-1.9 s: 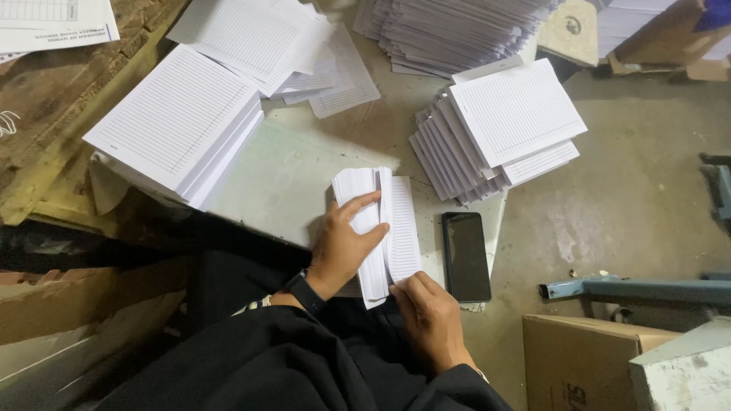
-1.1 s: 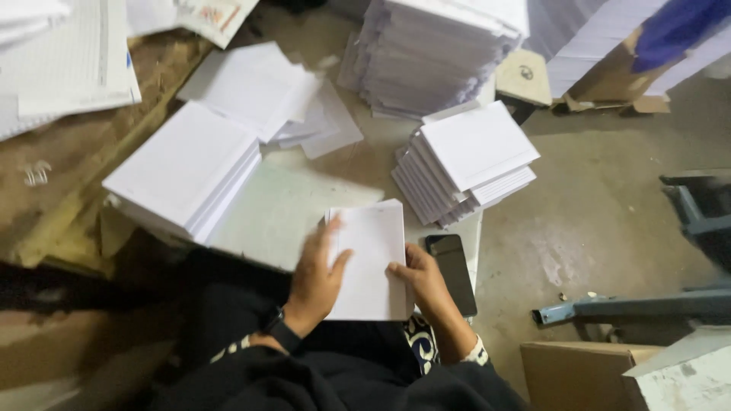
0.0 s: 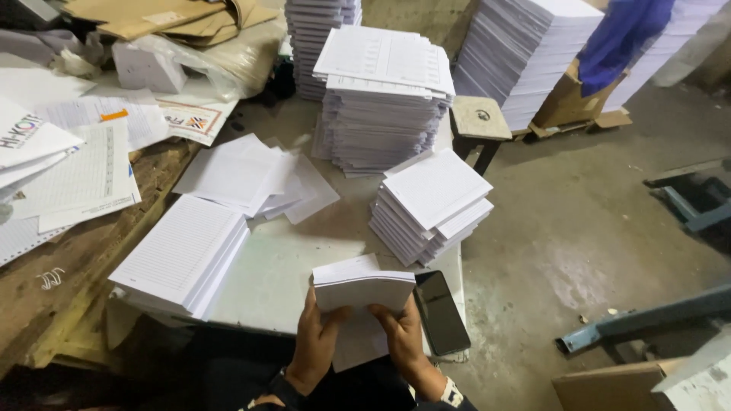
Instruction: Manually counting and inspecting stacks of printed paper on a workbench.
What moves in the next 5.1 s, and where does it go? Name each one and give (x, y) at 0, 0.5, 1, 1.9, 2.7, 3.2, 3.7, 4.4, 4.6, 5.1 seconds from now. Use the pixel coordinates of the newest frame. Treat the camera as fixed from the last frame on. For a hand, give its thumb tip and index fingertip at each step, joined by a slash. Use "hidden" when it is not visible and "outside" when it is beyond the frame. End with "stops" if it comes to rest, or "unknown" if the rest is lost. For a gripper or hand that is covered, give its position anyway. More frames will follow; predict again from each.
thin batch of lined paper: (363, 295) (370, 296) (370, 292) (352, 291) (447, 192) (446, 186) stops
thick batch of lined paper: (359, 340) (359, 340) (359, 340) (359, 340) (359, 340) (359, 340) (359, 340) (346, 318) (328, 330) (309, 368)
left hand: (346, 306)/(325, 272) (348, 301)/(324, 268) (341, 301)/(337, 278) (332, 296)/(331, 288) (323, 302)/(320, 297) (302, 319)/(293, 310) (303, 325)/(294, 314) (337, 354)/(326, 345) (350, 353)/(335, 345) (336, 363)/(333, 361)
right hand: (375, 304)/(384, 283) (378, 306)/(385, 288) (375, 306)/(384, 282) (384, 331)/(387, 322) (492, 220)/(486, 212) (485, 201)/(480, 196) (502, 196)/(502, 200) (389, 389)/(393, 388) (387, 374)/(384, 367) (375, 375)/(373, 362)

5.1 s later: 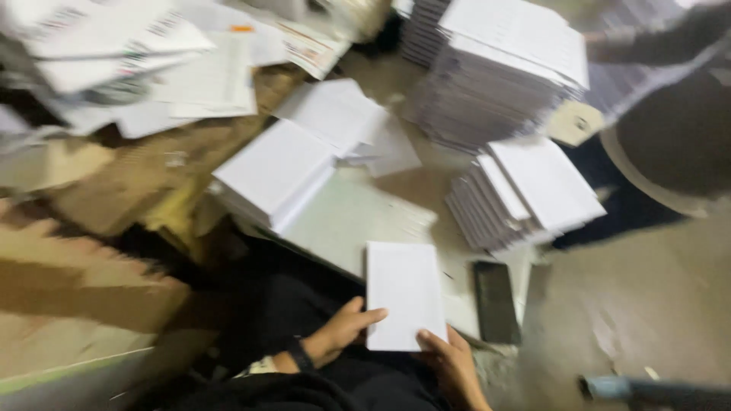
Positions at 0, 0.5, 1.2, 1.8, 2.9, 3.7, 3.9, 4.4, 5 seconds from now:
thick batch of lined paper: (404, 295) (418, 256) (417, 258) (427, 259) (277, 154) stops
left hand: (386, 311)/(380, 309) (383, 278)/(379, 254) (401, 262)/(384, 233) (416, 253)/(422, 241) (255, 157)/(231, 183) (256, 166)/(215, 171) (257, 166)/(222, 171) (248, 166)/(212, 173) (254, 187)/(204, 177)
right hand: (421, 334)/(419, 323) (418, 290)/(428, 270) (405, 280)/(411, 273) (405, 282)/(417, 267) (419, 275)/(416, 268) stops

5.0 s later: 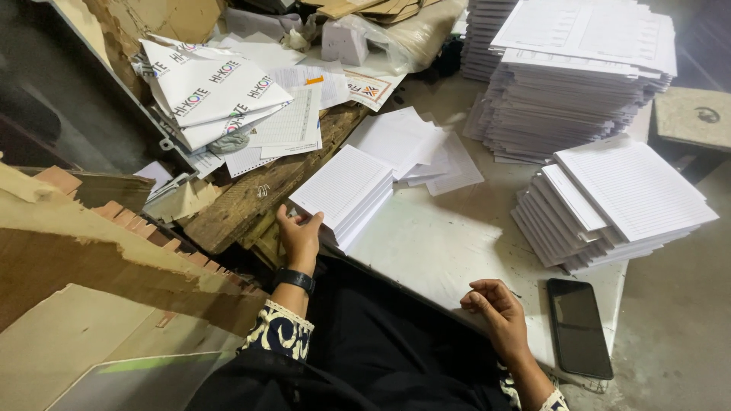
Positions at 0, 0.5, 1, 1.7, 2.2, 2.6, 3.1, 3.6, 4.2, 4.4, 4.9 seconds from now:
left hand: (319, 213)/(281, 206) (327, 227)/(292, 206) (427, 296)/(430, 272) (420, 329)/(431, 317) (417, 353)/(426, 327) (418, 349)/(426, 322) (406, 337)/(403, 306) (383, 303)/(360, 274) (379, 299)/(354, 281) stops
right hand: (473, 295)/(471, 288) (482, 308)/(483, 306) (554, 345)/(609, 333) (550, 335)/(604, 323) (551, 322)/(599, 306) (553, 321)/(583, 318) (553, 334)/(600, 314) (555, 334)/(601, 316) (554, 342)/(595, 322) stops

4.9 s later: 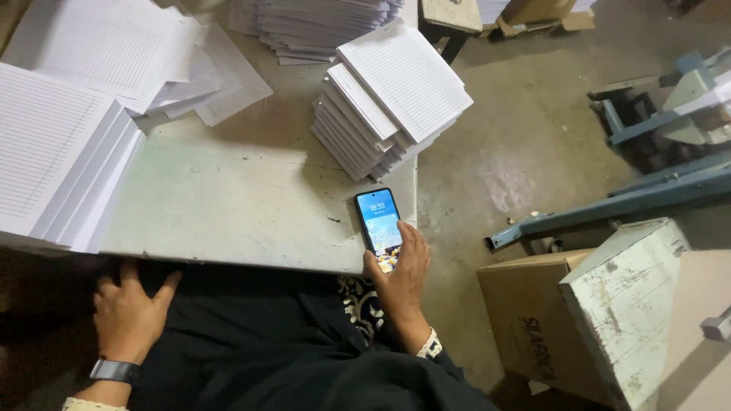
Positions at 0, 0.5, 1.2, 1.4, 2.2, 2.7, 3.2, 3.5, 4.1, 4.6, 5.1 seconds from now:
thick batch of lined paper: (41, 146) (41, 146) (41, 146) (41, 146) (41, 146) (41, 146) (7, 142) (12, 154) (57, 187) (73, 206) (274, 229)
left hand: (178, 279)/(130, 266) (193, 333)/(183, 310) (97, 195)/(3, 140) (98, 205)/outside (87, 204)/(2, 172) (87, 202)/(3, 171) (60, 198)/(5, 171) (23, 201)/outside (71, 256)/(50, 218) outside/(9, 274) (207, 232)/(215, 227)
right hand: (371, 253)/(399, 224) (371, 260)/(411, 226) (375, 258)/(415, 226) (370, 261)/(410, 224) (371, 270)/(412, 230) (368, 273)/(409, 232) (369, 276)/(402, 236) (285, 283)/(286, 256) (153, 145)/(176, 161) (139, 189)/(157, 185) (305, 273)/(308, 257)

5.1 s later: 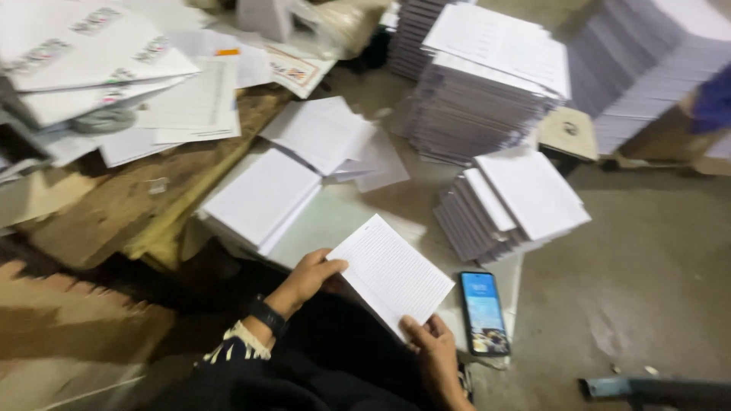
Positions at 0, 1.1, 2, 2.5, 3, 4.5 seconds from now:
left hand: (345, 263)/(348, 262) (396, 273)/(399, 267) (394, 269)/(394, 260) (393, 268)/(390, 260) (394, 269)/(388, 260) (379, 255)/(381, 254)
right hand: (406, 321)/(410, 310) (433, 311)/(442, 318) (421, 305)/(426, 311) (420, 316)/(432, 324) (423, 306)/(439, 325) (413, 316)/(429, 324)

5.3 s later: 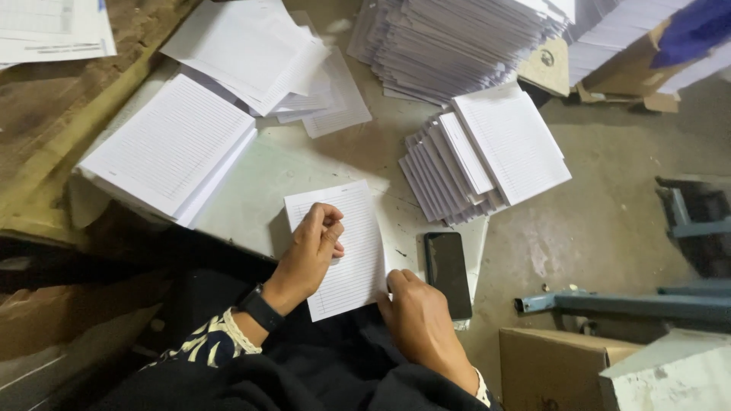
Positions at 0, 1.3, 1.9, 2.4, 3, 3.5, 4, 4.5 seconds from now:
left hand: (340, 226)/(341, 221) (360, 248)/(332, 211) (359, 246)/(332, 211) (358, 244)/(329, 216) (358, 241)/(332, 213) (359, 243)/(298, 175) (355, 242)/(349, 208) (351, 240)/(351, 219)

